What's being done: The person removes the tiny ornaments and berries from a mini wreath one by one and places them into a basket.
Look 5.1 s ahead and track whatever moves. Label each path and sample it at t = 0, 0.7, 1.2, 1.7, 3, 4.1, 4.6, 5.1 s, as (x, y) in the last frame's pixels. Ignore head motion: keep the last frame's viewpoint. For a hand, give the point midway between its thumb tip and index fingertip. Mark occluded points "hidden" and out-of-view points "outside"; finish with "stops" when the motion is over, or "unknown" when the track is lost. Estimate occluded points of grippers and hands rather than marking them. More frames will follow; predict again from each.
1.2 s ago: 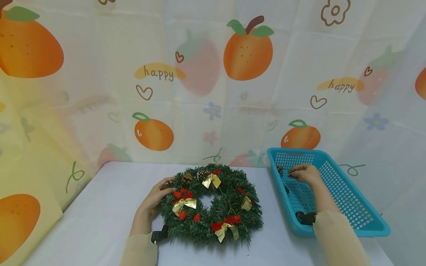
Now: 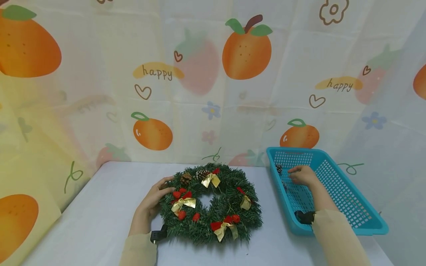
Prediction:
right hand: (285, 174) (284, 167) (285, 162) (283, 154) (262, 149) (237, 153) (226, 153) (214, 155)

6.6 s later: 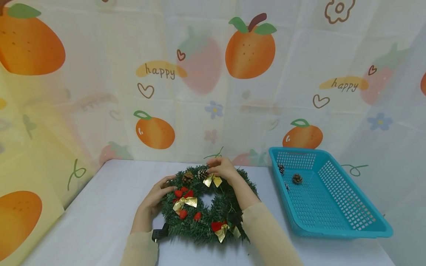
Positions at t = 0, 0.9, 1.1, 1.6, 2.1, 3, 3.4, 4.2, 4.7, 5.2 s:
white-tipped pine cone: (203, 174) (204, 174) (204, 174) (203, 175) (202, 175) (202, 172) (204, 168) (210, 158) (220, 155) (230, 154)
right hand: (203, 166) (202, 172) (202, 172) (202, 173) (202, 173) (202, 169) (203, 164) (211, 156) (221, 153) (230, 152)

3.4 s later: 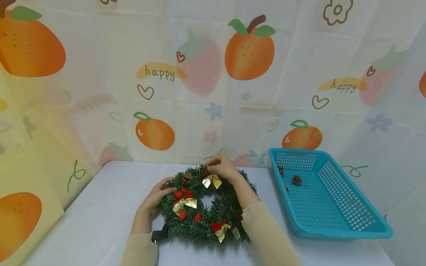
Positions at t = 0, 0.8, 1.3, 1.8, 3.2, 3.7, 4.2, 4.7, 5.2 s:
white-tipped pine cone: (204, 169) (210, 159) (220, 156) (229, 155) (259, 152) (270, 149) (279, 148) (291, 151) (294, 156)
right hand: (203, 165) (210, 157) (220, 154) (229, 153) (260, 150) (272, 148) (279, 148) (291, 150) (293, 155)

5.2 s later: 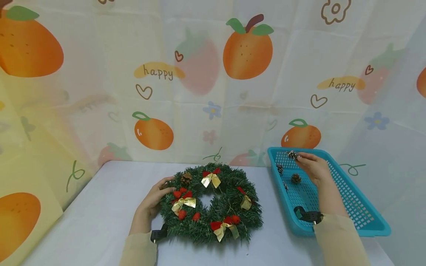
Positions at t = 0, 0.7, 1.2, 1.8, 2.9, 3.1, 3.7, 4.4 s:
white-tipped pine cone: (293, 155) (292, 161) (282, 178) stops
right hand: (291, 154) (293, 158) (293, 158) (293, 157) (295, 149) (295, 145) (285, 141) (265, 139)

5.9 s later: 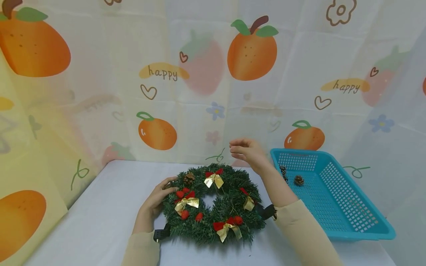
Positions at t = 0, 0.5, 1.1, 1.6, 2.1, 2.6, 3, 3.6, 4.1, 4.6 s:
right hand: (227, 145) (216, 148) (206, 155) (199, 158) (194, 163) (191, 167) (189, 170) (187, 173) (186, 176) (186, 177)

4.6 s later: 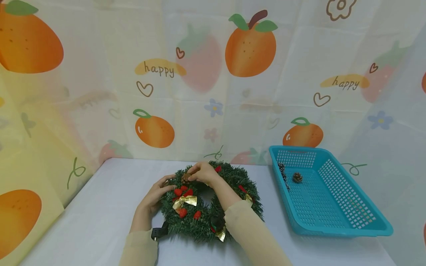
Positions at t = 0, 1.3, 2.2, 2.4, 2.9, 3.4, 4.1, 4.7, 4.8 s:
golden pine cone: (186, 178) (186, 179) (188, 170) (188, 169) (192, 162) (200, 157) (214, 153) (231, 150) (234, 150)
right hand: (184, 176) (185, 174) (186, 166) (188, 164) (191, 156) (198, 152) (214, 148) (231, 144) (234, 144)

